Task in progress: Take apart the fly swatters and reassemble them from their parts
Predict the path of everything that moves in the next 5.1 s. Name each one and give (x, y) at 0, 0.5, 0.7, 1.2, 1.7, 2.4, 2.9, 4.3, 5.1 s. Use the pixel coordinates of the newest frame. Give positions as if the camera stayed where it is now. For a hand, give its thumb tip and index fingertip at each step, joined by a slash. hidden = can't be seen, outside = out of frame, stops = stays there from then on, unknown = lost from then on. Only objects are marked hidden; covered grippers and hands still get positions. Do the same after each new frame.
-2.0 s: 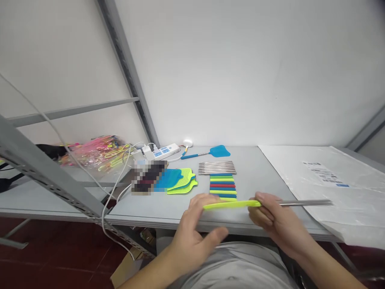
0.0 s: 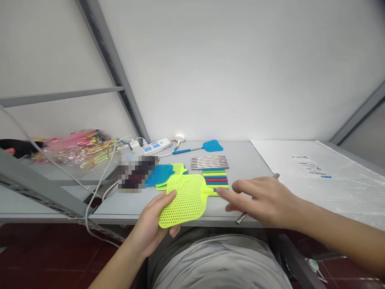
lime green swatter head: (183, 199) (164, 171) (159, 174) (156, 178) (159, 174) stops
metal telescopic rod: (257, 198) (201, 160) (192, 160) (191, 162) (239, 175) (223, 210) (215, 158) (207, 155) (207, 155)
blue swatter head: (212, 146) (212, 146) (212, 146) (212, 146) (212, 146) (212, 146) (212, 146) (212, 146) (222, 139)
left hand: (181, 194)/(182, 199) (144, 186)/(144, 198) (153, 191)/(156, 198) (163, 190)/(167, 191) (203, 167)/(206, 170) (212, 203)/(214, 222) (188, 186)/(190, 198) (196, 191)/(193, 201) (193, 193)/(193, 203)
right hand: (234, 203)/(221, 193) (185, 167)/(176, 167) (176, 167)/(169, 169) (166, 179)/(171, 171) (217, 182)/(231, 187) (231, 218)/(231, 214) (229, 159)/(228, 162) (208, 155)/(207, 152) (199, 148)/(199, 146)

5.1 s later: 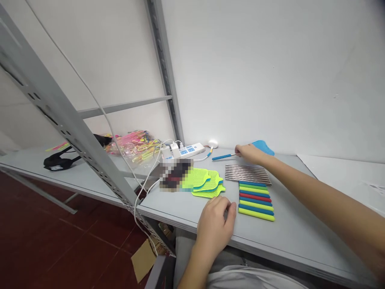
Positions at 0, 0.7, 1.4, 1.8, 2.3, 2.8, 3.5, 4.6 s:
blue swatter head: (262, 148) outside (375, 215) outside outside outside outside (362, 203)
metal telescopic rod: (239, 154) (320, 265) (296, 190) (291, 187) (284, 182) (279, 178) (300, 212) outside
blue handle grip: (221, 157) (277, 248) (265, 176) (302, 215) (245, 213) (172, 178) (263, 213) (277, 232)
left hand: (234, 205)/(232, 216) (237, 230)/(262, 240) (240, 164)/(251, 166) (279, 202)/(273, 228) (213, 163)/(220, 197) (148, 176)/(155, 180) (254, 215)/(258, 211) (282, 236)/(291, 238)
right hand: (235, 155)/(235, 153) (303, 266)/(302, 273) (278, 190)/(289, 204) (299, 249)/(307, 273) (248, 229)/(257, 248) (300, 201)/(298, 202) (311, 221)/(307, 217) outside

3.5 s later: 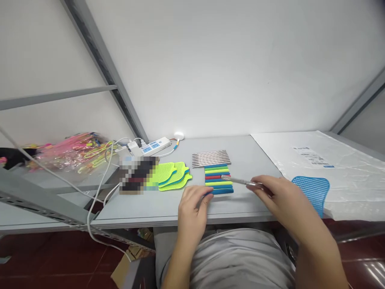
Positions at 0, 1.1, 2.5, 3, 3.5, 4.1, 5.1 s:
blue swatter head: (311, 191) (280, 164) (264, 146) (213, 182) (190, 203) (149, 199) (151, 255)
metal telescopic rod: (245, 182) (363, 187) (340, 188) (279, 184) (263, 200) (215, 195) (211, 223)
blue handle grip: (218, 192) (228, 204) (220, 194) (221, 196) stops
left hand: (212, 196)/(215, 191) (237, 205)/(243, 204) (222, 195)/(221, 192) (206, 196)/(202, 185) (208, 204)/(220, 195) (168, 198)/(181, 191) unknown
right hand: (253, 187)/(252, 184) (333, 171)/(315, 168) (313, 170)/(308, 171) (265, 176)/(264, 186) (246, 201)/(245, 199) (246, 190)/(244, 192) (188, 228)/(193, 242)

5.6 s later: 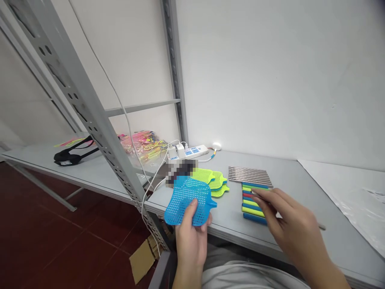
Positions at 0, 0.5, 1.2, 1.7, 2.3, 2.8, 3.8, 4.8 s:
blue swatter head: (189, 201) (209, 188) (200, 179) stops
metal telescopic rod: (288, 210) (246, 181) (228, 167) (275, 165) (242, 163) (247, 165) hidden hidden
blue handle grip: (256, 219) (256, 219) (256, 219) (256, 219) (256, 219) (256, 219) (263, 212) (258, 201)
row of colored handle grips: (254, 199) (254, 199) (254, 199) (254, 199) (254, 199) (258, 195) (256, 196) (255, 189)
row of metal rods: (250, 177) (250, 177) (250, 177) (250, 177) (250, 177) (250, 177) (247, 174) (246, 166)
left hand: (198, 199)/(194, 205) (196, 194)/(199, 202) (197, 190)/(198, 198) (211, 192)/(212, 198) (260, 227)/(254, 199) (271, 227)/(269, 201) (291, 211)/(269, 187) (276, 183)/(262, 169)
right hand: (256, 205)/(249, 197) (226, 188)/(213, 187) (210, 177)/(209, 173) (248, 165)/(262, 175) (233, 159)/(233, 156) (242, 155)/(243, 157) (242, 171)/(239, 165) (239, 161)/(237, 158)

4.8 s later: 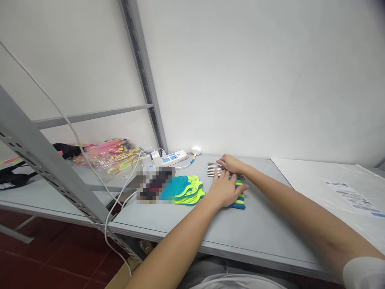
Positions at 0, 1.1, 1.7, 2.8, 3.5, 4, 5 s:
blue handle grip: (235, 206) hidden (232, 197) (231, 201) stops
row of colored handle grips: (233, 193) (232, 184) (231, 187) (228, 190) (230, 191) (230, 193) (230, 195)
left hand: (249, 186)/(238, 172) (256, 194)/(243, 173) (250, 190)/(236, 174) (225, 170)/(228, 168) (225, 172)/(227, 174) (224, 173)/(228, 176) (225, 177)/(227, 179)
right hand: (218, 166)/(216, 162) (219, 165)/(218, 161) (219, 163)/(217, 161) (221, 162)/(220, 160) (222, 162)/(220, 161) (222, 162)/(220, 161) (234, 172)/(222, 161)

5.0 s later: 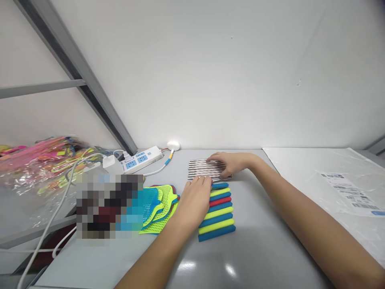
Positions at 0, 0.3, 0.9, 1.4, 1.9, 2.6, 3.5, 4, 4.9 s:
blue handle grip: (217, 233) (217, 233) (217, 233) hidden hidden (215, 227) hidden hidden (216, 219)
row of colored handle grips: (217, 206) (216, 206) (216, 206) (217, 203) (216, 198) (211, 198) (213, 194) stops
left hand: (209, 187)/(211, 188) (208, 184)/(208, 184) (209, 185)/(208, 185) (243, 225)/(224, 188) (242, 226)/(231, 188) (241, 196)/(240, 191) (235, 236)/(236, 230) (233, 226)/(231, 221) (242, 232)/(234, 194)
right hand: (220, 177)/(206, 162) (224, 182)/(205, 161) (221, 187)/(205, 163) (206, 164)/(205, 154) (227, 142)/(213, 148) (216, 155)/(216, 151) (216, 157)/(215, 157) (212, 160)/(211, 156) (221, 156)/(220, 159)

